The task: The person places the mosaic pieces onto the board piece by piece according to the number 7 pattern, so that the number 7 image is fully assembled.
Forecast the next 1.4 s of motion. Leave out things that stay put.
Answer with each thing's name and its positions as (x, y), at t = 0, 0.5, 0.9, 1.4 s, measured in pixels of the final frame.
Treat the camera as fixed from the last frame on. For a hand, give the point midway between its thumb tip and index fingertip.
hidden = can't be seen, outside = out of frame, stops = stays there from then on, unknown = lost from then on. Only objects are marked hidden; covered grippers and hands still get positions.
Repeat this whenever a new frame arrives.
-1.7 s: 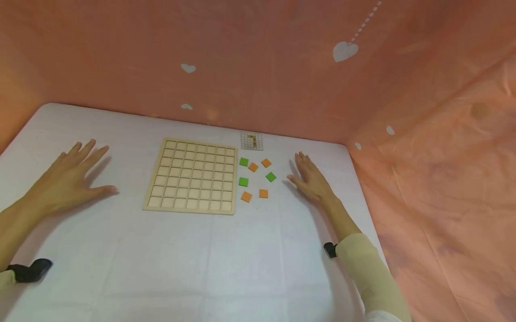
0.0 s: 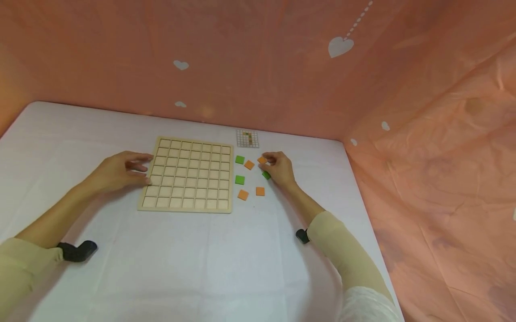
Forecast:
orange square mosaic tile: (262, 161) (262, 160) (260, 159) (252, 157)

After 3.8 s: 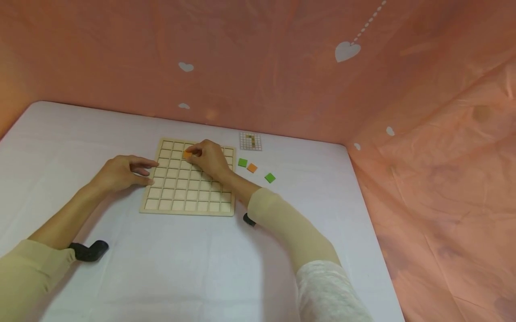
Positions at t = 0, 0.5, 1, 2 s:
right hand: (182, 156) (184, 156) (199, 156) (246, 160)

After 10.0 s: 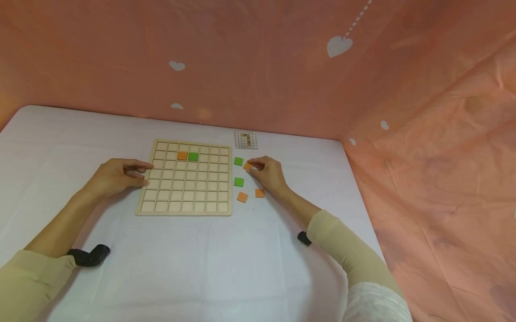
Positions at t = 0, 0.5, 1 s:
orange square mosaic tile: (248, 166) (248, 160) (234, 155)
right hand: (245, 166) (244, 162) (231, 156)

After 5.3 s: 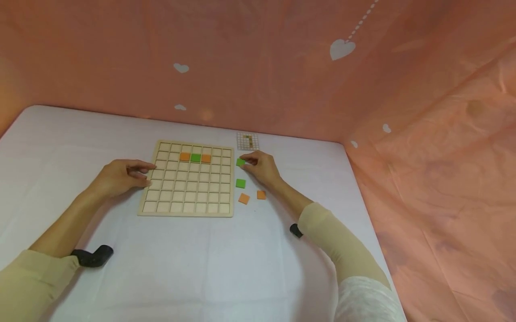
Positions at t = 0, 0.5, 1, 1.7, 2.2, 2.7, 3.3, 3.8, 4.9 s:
green square mosaic tile: (240, 162) (238, 159) (225, 161) (207, 165) stops
right hand: (238, 162) (234, 159) (221, 161) (203, 166) (202, 168) (202, 168) (219, 167) (237, 172) (260, 191)

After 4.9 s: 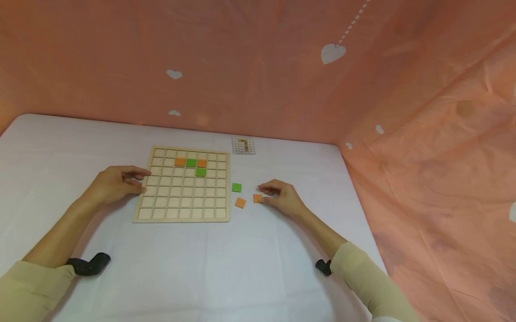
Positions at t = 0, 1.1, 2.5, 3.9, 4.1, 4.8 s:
orange square mosaic tile: (258, 199) (254, 192) (214, 182) (200, 182) stops
right hand: (256, 195) (251, 192) (210, 181) (196, 182) (200, 182) (226, 178)

